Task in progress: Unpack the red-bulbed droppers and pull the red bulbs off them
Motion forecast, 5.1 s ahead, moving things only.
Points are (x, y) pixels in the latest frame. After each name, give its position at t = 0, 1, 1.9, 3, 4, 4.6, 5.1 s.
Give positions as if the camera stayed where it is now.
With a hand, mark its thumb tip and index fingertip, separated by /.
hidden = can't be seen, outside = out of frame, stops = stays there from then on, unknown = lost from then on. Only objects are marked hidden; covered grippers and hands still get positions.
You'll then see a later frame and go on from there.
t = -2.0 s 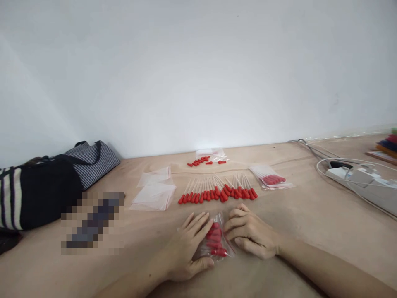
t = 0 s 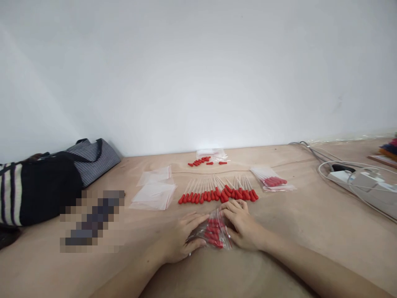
bunch of red-bulbed droppers: (212, 224) (244, 220) (209, 188) hidden hidden hidden hidden
bunch of red-bulbed droppers: hidden (203, 231) (203, 231) (208, 231) (220, 226) (231, 221) (240, 220)
right hand: (227, 229)/(219, 223) (246, 227)/(242, 226) (210, 193)/(209, 195) (218, 244)/(213, 228) (223, 232)/(218, 228) (237, 227)/(230, 224) (245, 228)/(242, 224)

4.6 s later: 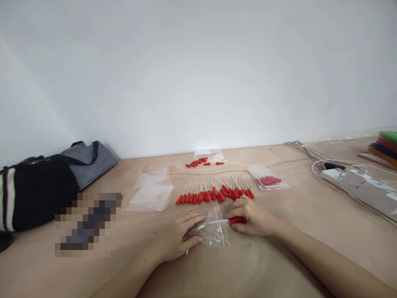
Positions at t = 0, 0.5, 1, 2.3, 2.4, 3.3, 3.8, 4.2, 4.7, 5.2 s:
clear zip bag: (206, 229) (205, 230) (198, 229) (193, 228) (193, 228) (193, 228) (198, 224) (199, 227) (157, 192) (152, 192)
bunch of red-bulbed droppers: (228, 221) (237, 220) (250, 219) (193, 195) (194, 195) (193, 196) (193, 194) (193, 194) hidden hidden
left hand: (202, 241)/(206, 218) (201, 241)/(205, 218) (193, 240)/(199, 216) (202, 187)/(193, 188) (203, 187)/(194, 188) (193, 205)/(198, 195) (200, 243)/(204, 220) (196, 238)/(206, 237) (146, 196)/(155, 193) (159, 206)/(160, 194)
right hand: (234, 226)/(227, 223) (241, 227)/(239, 224) (251, 223)/(258, 227) (215, 242)/(212, 238) (215, 242)/(212, 237) (215, 242)/(212, 239) (217, 235)/(214, 234) (221, 226)/(221, 231) (245, 185)/(244, 188) (255, 184)/(263, 175)

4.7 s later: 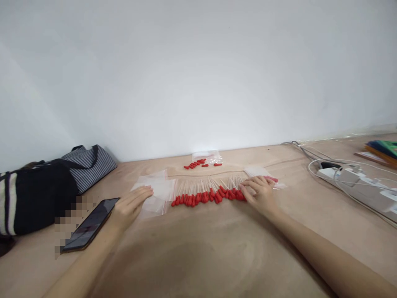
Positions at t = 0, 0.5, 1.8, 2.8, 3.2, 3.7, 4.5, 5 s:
clear zip bag: (155, 194) (151, 194) (147, 199) stops
clear zip bag: (259, 174) (257, 176) (203, 234) (197, 240) (196, 250) stops
left hand: (145, 198)/(153, 195) (158, 208)/(159, 196) (205, 249)/(207, 217) (210, 216)/(212, 208) (209, 219)/(221, 214) (215, 221)/(214, 226) (215, 222)/(219, 228) (213, 221)/(215, 232)
right hand: (242, 186)/(241, 188) (253, 184)/(260, 175) (220, 232)/(222, 225) (217, 245)/(220, 227) (219, 231)/(223, 235) (220, 230)/(224, 237) stops

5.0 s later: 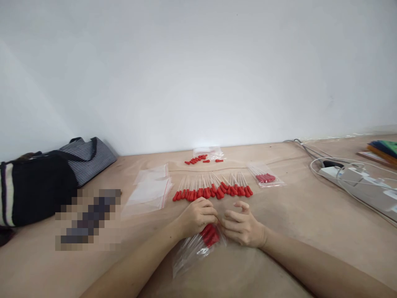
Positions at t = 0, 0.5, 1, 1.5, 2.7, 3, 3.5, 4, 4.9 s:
clear zip bag: (197, 248) (198, 244) (204, 234) (208, 228) (208, 229) (210, 229) stops
bunch of red-bulbed droppers: hidden hidden hidden hidden (213, 234) (218, 230) (248, 198) (253, 183) (247, 186)
left hand: (214, 217)/(216, 227) (217, 221)/(211, 230) (204, 260)/(206, 216) (211, 246)/(216, 215) (213, 257)/(214, 213) (212, 255)/(213, 212) (211, 254)/(214, 214) stops
right hand: (224, 225)/(223, 230) (225, 226)/(225, 232) (228, 235)/(219, 238) (220, 242)/(219, 224) (216, 247)/(213, 235) (220, 238)/(221, 229) (255, 196)/(253, 196) (256, 188)/(253, 186) (252, 195)/(244, 189)

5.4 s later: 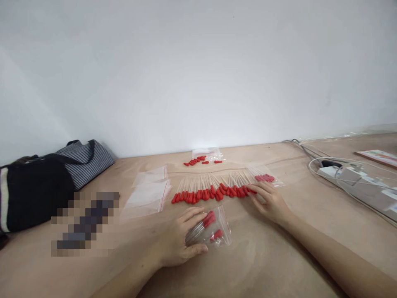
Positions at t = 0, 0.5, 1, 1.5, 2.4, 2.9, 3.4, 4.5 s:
bunch of red-bulbed droppers: (204, 225) (204, 225) (208, 225) (211, 226) (239, 205) (251, 179) (244, 186) hidden
red-bulbed dropper: (211, 238) (211, 238) (211, 238) (211, 238) (211, 238) (211, 238) (211, 238) (228, 216)
left hand: (207, 250)/(209, 215) (211, 244)/(214, 216) (211, 241)/(214, 213) (212, 244)/(212, 212) (210, 244)/(210, 212) (208, 243)/(208, 212) (209, 244)/(207, 212) (210, 249)/(210, 212)
right hand: (252, 196)/(244, 189) (224, 239)/(215, 221) (218, 242)/(212, 215) (219, 238)/(216, 221) (247, 202)/(245, 200) (257, 185)/(253, 182) (249, 195)/(242, 192) (234, 218)/(231, 216)

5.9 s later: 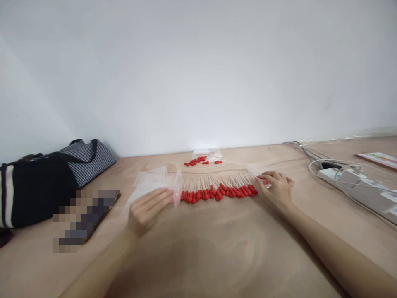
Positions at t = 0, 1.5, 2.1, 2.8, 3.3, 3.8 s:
clear zip bag: (163, 190) (147, 192) stops
clear zip bag: (259, 173) (263, 176) (209, 242) (209, 231) (200, 240) (197, 240)
left hand: (164, 205)/(175, 201) (193, 227)/(202, 219) (203, 241)/(211, 222) (205, 227)/(211, 211) (215, 213)/(220, 218) (214, 215)/(223, 219)
right hand: (258, 179)/(257, 180) (266, 175)/(272, 182) (207, 234)/(210, 223) (217, 218)/(223, 222) (222, 222)/(223, 228) (224, 222)/(222, 230)

